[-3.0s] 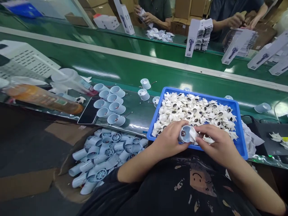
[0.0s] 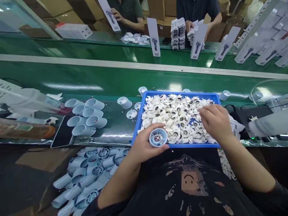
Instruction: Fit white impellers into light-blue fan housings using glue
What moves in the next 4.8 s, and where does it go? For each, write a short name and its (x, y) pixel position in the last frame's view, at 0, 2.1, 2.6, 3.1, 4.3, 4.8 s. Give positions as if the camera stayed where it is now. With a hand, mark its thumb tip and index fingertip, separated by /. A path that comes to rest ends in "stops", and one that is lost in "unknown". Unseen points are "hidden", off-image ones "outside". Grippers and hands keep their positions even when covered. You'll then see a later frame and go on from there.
translucent glue dispenser: (270, 125) hidden hidden (259, 123) stops
light-blue fan housing: (158, 137) (107, 86) (124, 88) stops
light-blue fan housing: (94, 104) (94, 104) (96, 103) (177, 132) (154, 129) (163, 129)
white impeller: hidden (108, 85) (122, 86) stops
left hand: (168, 146)/(164, 127) (115, 91)/(102, 79) (102, 102)/(92, 95) (179, 145)/(186, 125) (164, 135)/(158, 118) (170, 139)/(166, 121)

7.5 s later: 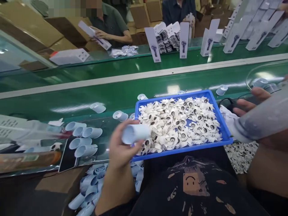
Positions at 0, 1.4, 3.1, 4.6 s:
translucent glue dispenser: (263, 120) outside stops
light-blue fan housing: (135, 133) (161, 132) (170, 138) (179, 145)
left hand: (143, 139)/(131, 123) (171, 135)/(163, 121) (178, 146)/(172, 127) (186, 148)/(183, 135)
right hand: outside/(271, 87) (216, 132)/(209, 126) (209, 135)/(206, 139) (179, 146)/(177, 143)

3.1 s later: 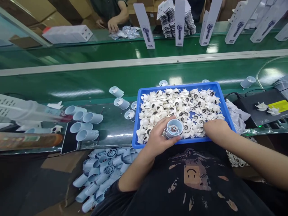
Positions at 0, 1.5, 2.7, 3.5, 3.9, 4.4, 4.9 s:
light-blue fan housing: (174, 128) (183, 137) (183, 136) (177, 140) (181, 143) (183, 146) (181, 144)
white impeller: hidden (185, 133) (186, 133) (195, 136) hidden hidden hidden
left hand: (181, 137)/(175, 119) (189, 140)/(187, 127) (185, 139)/(187, 127) (189, 150)/(184, 128) (189, 142)/(188, 133) (189, 146)/(191, 137) (187, 142)/(188, 134)
right hand: (212, 129)/(208, 133) (182, 137)/(180, 134) (190, 136)/(185, 133) (199, 137)/(191, 132) (183, 142)/(182, 141) (183, 142)/(186, 149) (181, 141)/(185, 144)

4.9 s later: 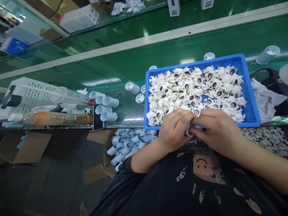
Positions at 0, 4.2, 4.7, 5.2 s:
light-blue fan housing: (190, 128) outside (215, 111) (214, 121)
left hand: (197, 126)/(199, 118) (185, 114)/(188, 105) (204, 131)/(202, 103) (214, 130)/(221, 110)
right hand: (190, 125)/(195, 128) outside (226, 105)/(209, 108) (224, 110)/(203, 126)

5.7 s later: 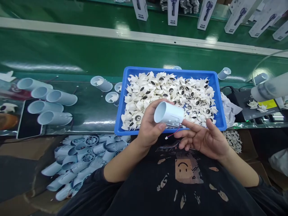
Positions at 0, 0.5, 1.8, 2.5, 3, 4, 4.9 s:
translucent glue dispenser: (271, 89) (271, 89) (271, 89) (271, 89) (271, 89) (271, 89) outside
light-blue fan housing: (169, 115) (166, 116) (180, 129) (179, 129) (180, 129) (166, 121) (190, 130)
left hand: (167, 127)/(167, 102) (164, 133)/(163, 102) (184, 137)/(184, 117) (184, 137)/(182, 116) (187, 141)/(183, 116) (174, 132)/(170, 108) (199, 143)/(202, 118)
right hand: (208, 116)/(180, 122) (225, 114)/(187, 112) (203, 132)/(192, 108) (187, 135)/(179, 114) (188, 135)/(180, 115) unknown

